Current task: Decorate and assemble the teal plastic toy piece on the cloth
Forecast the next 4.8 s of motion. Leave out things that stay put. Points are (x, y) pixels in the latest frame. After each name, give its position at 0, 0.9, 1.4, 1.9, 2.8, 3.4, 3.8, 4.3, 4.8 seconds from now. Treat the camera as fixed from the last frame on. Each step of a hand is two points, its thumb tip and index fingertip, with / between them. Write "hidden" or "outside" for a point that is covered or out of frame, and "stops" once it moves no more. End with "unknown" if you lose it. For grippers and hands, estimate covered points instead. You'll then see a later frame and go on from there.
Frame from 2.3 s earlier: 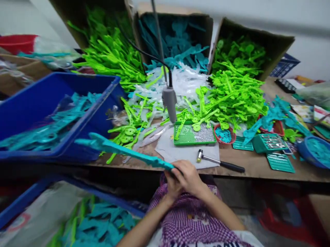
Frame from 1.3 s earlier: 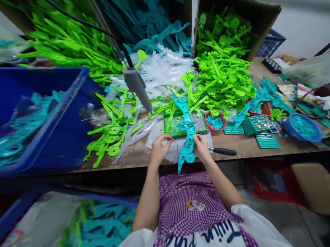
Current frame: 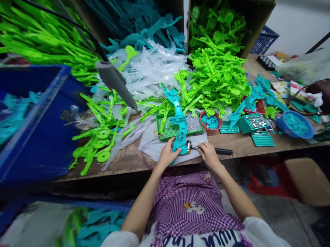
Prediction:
small black-handled hammer: (209, 149) (224, 144) stops
left hand: (181, 149)/(176, 138) (185, 151)/(183, 145) (185, 150)/(181, 145) (185, 150)/(181, 145) (185, 151)/(182, 145) (185, 152)/(182, 145) (184, 151)/(182, 144) (184, 151)/(182, 144) (181, 150)/(178, 144)
right hand: (200, 150)/(198, 149) (187, 144)/(183, 139) (253, 120)/(251, 121) (246, 117)/(244, 117) (246, 118)/(246, 117) (238, 122)/(236, 121) (194, 138)/(192, 138) (194, 140)/(191, 140) (187, 142)/(185, 143)

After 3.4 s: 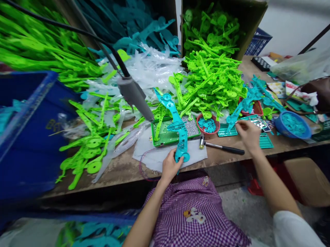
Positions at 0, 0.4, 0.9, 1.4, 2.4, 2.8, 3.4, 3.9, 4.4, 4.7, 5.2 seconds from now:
long teal plastic toy piece: (179, 126) (177, 126) (177, 126) (172, 126) stops
right hand: (235, 124)/(233, 123) (190, 142)/(188, 142) (191, 144)/(188, 145) (184, 147)/(182, 148) (196, 142)/(195, 142) (188, 140)/(188, 142) (183, 146)/(179, 142) (194, 141)/(193, 143) (181, 142)/(179, 143) (180, 141)/(179, 141) (181, 144)/(176, 142)

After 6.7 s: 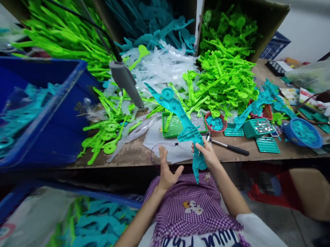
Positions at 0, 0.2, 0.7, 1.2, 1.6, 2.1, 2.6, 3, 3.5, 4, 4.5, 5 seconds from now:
long teal plastic toy piece: (188, 130) (192, 140) (189, 145) (185, 147) stops
thin purple wire: (154, 151) (156, 159) (169, 166) (176, 149) (184, 153) (197, 145) (180, 139) (185, 139) (192, 150) (196, 138) (213, 147) (212, 145)
left hand: (183, 165)/(167, 151) (175, 166)/(169, 156) (164, 169)/(166, 169) (174, 127)/(172, 133) (181, 150)/(177, 142) (194, 162)/(194, 161) (177, 150)/(180, 150) (176, 152)/(176, 152) (143, 152)/(143, 151) (132, 122)/(130, 121) (188, 161)/(189, 156) (181, 154)/(175, 148)
right hand: (195, 143)/(193, 140) (201, 148)/(199, 144) (199, 144)/(198, 147) (179, 170)/(180, 162) (187, 158)/(189, 161) (198, 144)/(197, 146) (177, 158)/(175, 156) (172, 155)/(174, 158) (245, 151)/(243, 154) (261, 154)/(261, 154) (189, 161)/(179, 148) (197, 151)/(196, 153)

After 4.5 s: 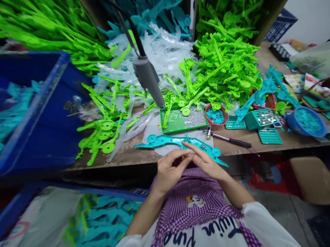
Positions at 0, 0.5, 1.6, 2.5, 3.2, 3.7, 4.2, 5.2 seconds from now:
thin purple wire: (217, 145) (213, 140) (213, 141) (213, 142) (211, 142) (209, 140) (207, 139) (206, 139)
left hand: (189, 158)/(190, 153) (181, 149)/(175, 144) (182, 142)/(177, 143) (181, 142)/(178, 141) (183, 145)/(178, 140) (181, 148)/(179, 148) (176, 141)/(174, 142) (175, 140)/(173, 141)
right hand: (190, 159)/(179, 145) (198, 146)/(196, 147) (194, 145)/(193, 148) (189, 145)/(189, 146) (189, 144)/(187, 144) (186, 142)/(186, 144) (188, 141)/(187, 139) (189, 145)/(184, 145)

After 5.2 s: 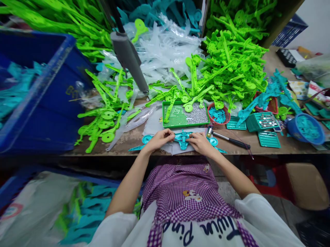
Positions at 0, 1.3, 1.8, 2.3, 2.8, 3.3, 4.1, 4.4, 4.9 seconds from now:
thin purple wire: (206, 138) (207, 138) (207, 138) (206, 138) (207, 139) (188, 135) (187, 137) stops
left hand: (175, 136)/(173, 137) (178, 140)/(176, 137) (180, 134)/(180, 132) (178, 136)/(179, 134) (179, 138)/(177, 135) (161, 111)/(156, 111) (142, 138)/(145, 135) (133, 143)/(133, 144) (135, 141)/(135, 143)
right hand: (188, 143)/(184, 142) (187, 140)/(185, 142) (187, 141)/(186, 142) (186, 143)/(184, 144) (186, 145)/(184, 145) (187, 143)/(184, 133) (190, 142)/(187, 134) (190, 142)/(188, 134) (182, 121)/(178, 119)

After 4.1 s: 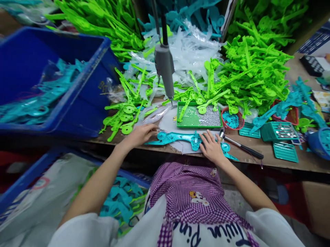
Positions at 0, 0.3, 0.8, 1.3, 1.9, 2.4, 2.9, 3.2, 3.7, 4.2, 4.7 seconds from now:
long teal plastic toy piece: (194, 141) (194, 141) (193, 141) (188, 139) (188, 139) (189, 138) (194, 140) (195, 141) (185, 140) stops
thin purple wire: (199, 138) (198, 138) (196, 137) (196, 139) (196, 138) (193, 137) (197, 137) (199, 135) (187, 139) stops
left hand: (158, 134)/(160, 132) (149, 138)/(148, 138) (150, 136)/(150, 138) (182, 142)/(185, 140) (178, 139)/(178, 140) (179, 141)/(179, 136) (178, 138)/(177, 139) (178, 138)/(177, 139) (176, 136)/(176, 137) (177, 137)/(177, 138) (170, 139)/(171, 139)
right hand: (200, 144)/(199, 135) (201, 144)/(199, 136) (198, 122)/(193, 119) (188, 140)/(188, 142) (184, 142)/(184, 141) (179, 140)/(179, 140) (207, 135)/(208, 137) (203, 131)/(205, 133) (179, 137)/(179, 136) (181, 137)/(181, 139) (187, 136)/(188, 140)

